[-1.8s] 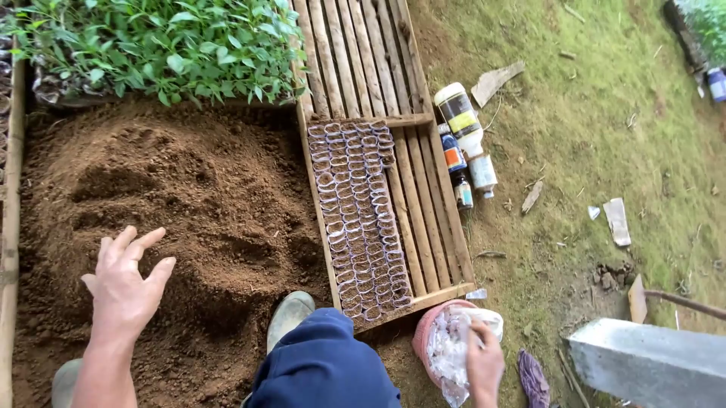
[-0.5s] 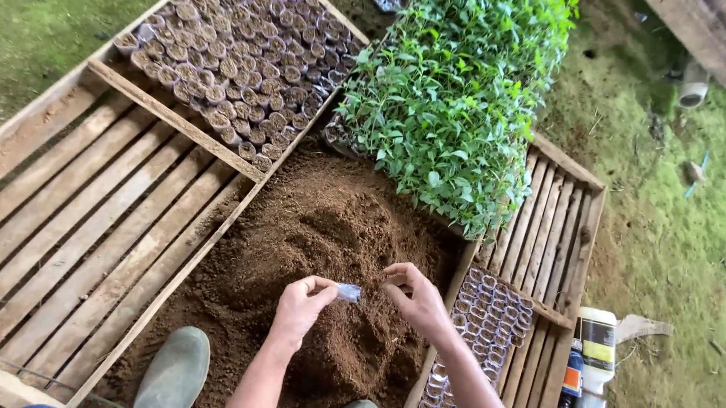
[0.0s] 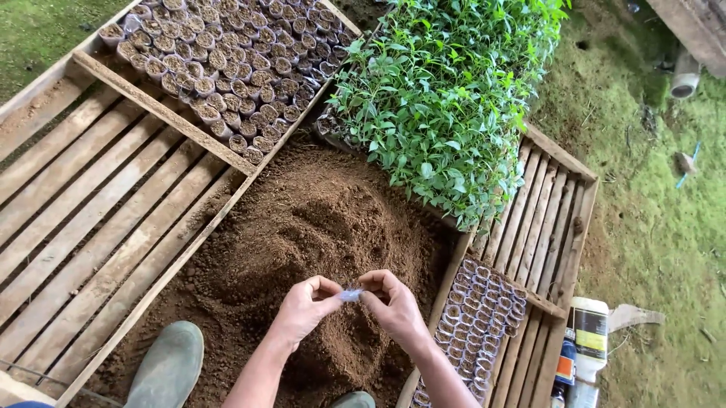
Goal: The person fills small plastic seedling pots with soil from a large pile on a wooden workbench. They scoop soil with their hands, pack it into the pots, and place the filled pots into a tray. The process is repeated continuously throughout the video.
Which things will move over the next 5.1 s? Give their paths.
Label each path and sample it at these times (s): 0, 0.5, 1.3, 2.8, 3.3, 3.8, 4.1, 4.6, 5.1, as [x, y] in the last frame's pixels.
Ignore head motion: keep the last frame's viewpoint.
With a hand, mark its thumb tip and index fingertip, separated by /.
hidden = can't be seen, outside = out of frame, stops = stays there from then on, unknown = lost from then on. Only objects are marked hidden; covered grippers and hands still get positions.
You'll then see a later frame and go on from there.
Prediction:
small clear plastic seedling pot: [349, 296] [338, 294] [341, 282] [342, 312] [344, 314] [326, 283] [330, 281] [337, 291] [337, 294]
left hand: [347, 301]/[342, 296] [334, 287]/[333, 285] [328, 286]/[325, 281] [338, 319]/[333, 311] [341, 318]/[335, 323] [325, 299]/[325, 297] [327, 297]/[330, 293] [338, 306]/[339, 300] [341, 308]/[341, 299]
right hand: [360, 295]/[360, 282] [360, 290]/[359, 278] [363, 292]/[362, 281] [348, 306]/[339, 302] [355, 301]/[346, 310] [348, 311]/[347, 297] [346, 336]/[341, 327] [368, 298]/[362, 287] [362, 312]/[342, 293]

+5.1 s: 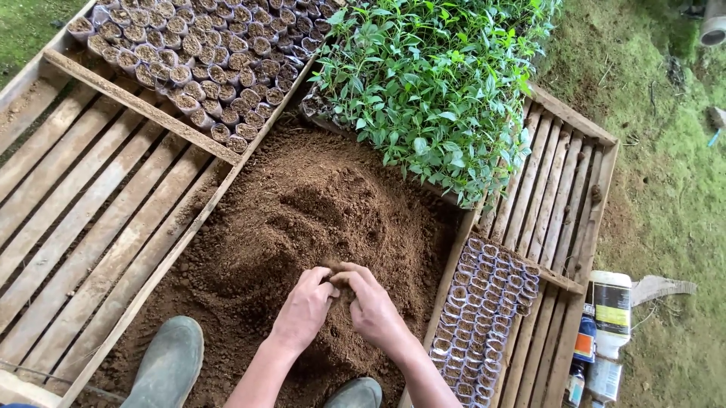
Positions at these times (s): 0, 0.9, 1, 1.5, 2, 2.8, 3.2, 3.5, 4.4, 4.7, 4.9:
small clear plastic seedling pot: [332, 282] [335, 279] [331, 280] [332, 280] [333, 283] [338, 281] [331, 288] [335, 293] [337, 301] [336, 293] [334, 291]
left hand: [337, 296]/[337, 287] [333, 294]/[338, 287] [330, 294]/[334, 289] [328, 296]/[337, 292] [336, 298]/[338, 291] [348, 295]/[337, 249] [338, 297]/[348, 275] [344, 307]/[353, 284] [339, 310]/[349, 302] [340, 303]/[349, 291] [342, 302]/[351, 282]
right hand: [356, 300]/[334, 281] [347, 330]/[353, 322] [337, 318]/[347, 315] [367, 281]/[361, 278] [357, 287]/[342, 270] [348, 290]/[350, 280] [349, 293]/[339, 282] [348, 296]/[344, 287] [349, 301]/[348, 299] [362, 294]/[359, 272] [362, 322]/[357, 306]

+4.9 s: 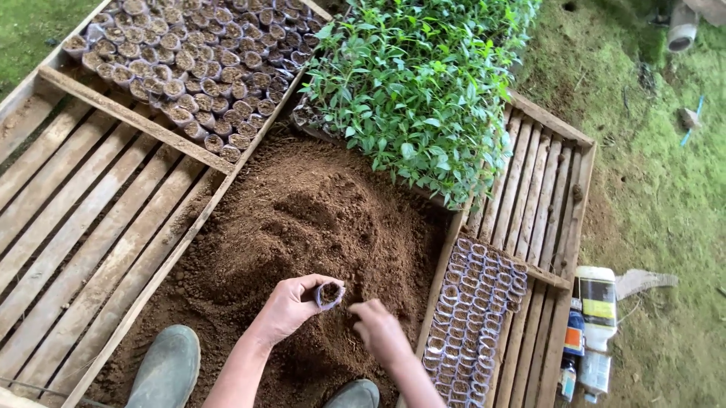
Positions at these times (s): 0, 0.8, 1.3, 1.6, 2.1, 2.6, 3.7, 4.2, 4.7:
small clear plastic seedling pot: [328, 295] [335, 310] stops
left hand: [336, 305]/[344, 285] [345, 321]/[353, 303] stops
right hand: [357, 326]/[351, 310] [352, 354]/[357, 354] [335, 344]/[328, 310] [331, 356]/[326, 317] [341, 348]/[334, 344] [364, 324]/[355, 311] [347, 338]/[343, 333] [352, 338]/[345, 329] [343, 341]/[346, 338]

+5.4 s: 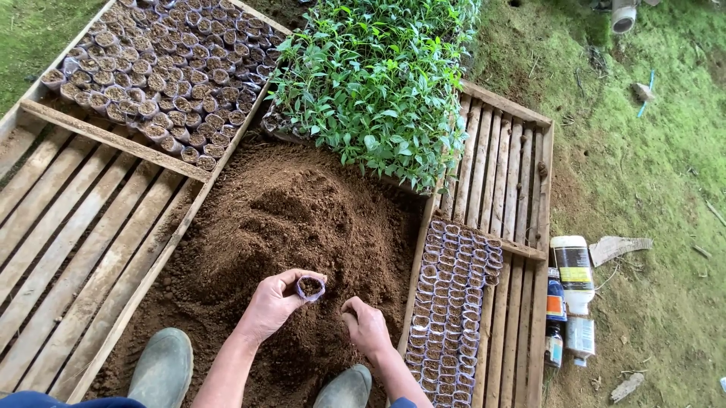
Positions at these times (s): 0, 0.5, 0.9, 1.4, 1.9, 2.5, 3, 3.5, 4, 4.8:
right hand: [344, 314]/[344, 313] [349, 309]/[343, 309] [345, 312]/[339, 310] [342, 311]/[337, 302] [345, 309]/[339, 293] [346, 317]/[337, 292] [342, 314]/[332, 310] [335, 313]/[343, 312] [319, 305]/[310, 295] [340, 313]/[335, 308]

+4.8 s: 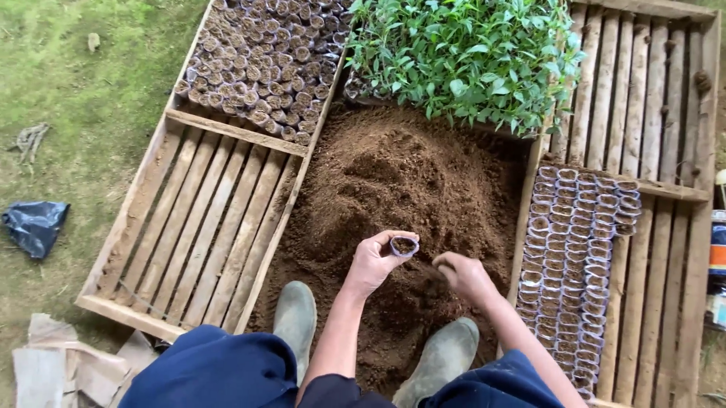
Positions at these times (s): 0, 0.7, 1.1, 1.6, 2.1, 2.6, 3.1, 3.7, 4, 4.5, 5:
small clear plastic seedling pot: [403, 246] [409, 252] [411, 249] [414, 248] [412, 253] [412, 252] [413, 253] [413, 252] [416, 255] [416, 257] [417, 261]
left hand: [417, 256]/[416, 235] [422, 262]/[420, 239] [429, 266]/[424, 237] [433, 264]/[430, 237] [426, 265]/[425, 241] [426, 266]/[425, 243] [426, 267]/[427, 244] [426, 268]/[426, 242] [426, 270]/[427, 245] [427, 275]/[428, 246] [431, 277]/[430, 252]
right hand: [439, 269]/[433, 264] [422, 251]/[401, 241] [436, 255]/[406, 248] [437, 256]/[414, 249] [437, 294]/[433, 285] [440, 282]/[451, 283] [454, 260]/[467, 273] [445, 290]/[440, 281] [454, 268]/[446, 260] [442, 262]/[416, 246] [449, 272]/[412, 259]

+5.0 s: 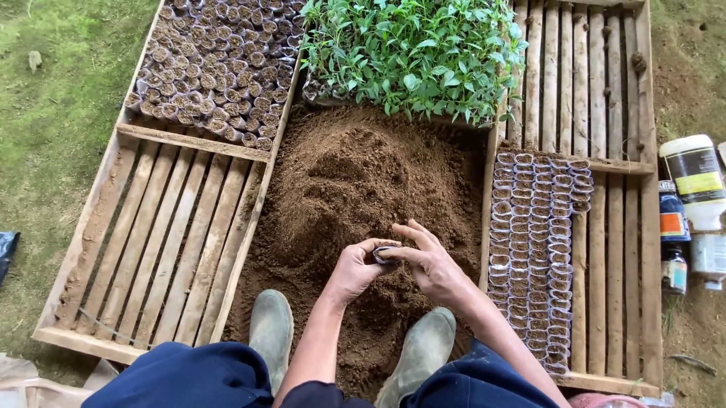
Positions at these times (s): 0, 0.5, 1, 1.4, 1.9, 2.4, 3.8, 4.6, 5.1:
right hand: [418, 263]/[380, 254] [416, 274]/[413, 259] [424, 287]/[416, 282] [421, 277]/[418, 271] [399, 248]/[381, 243] [411, 253]/[382, 252] [411, 256]/[398, 247] [430, 259]/[415, 244] [425, 285]/[422, 280]

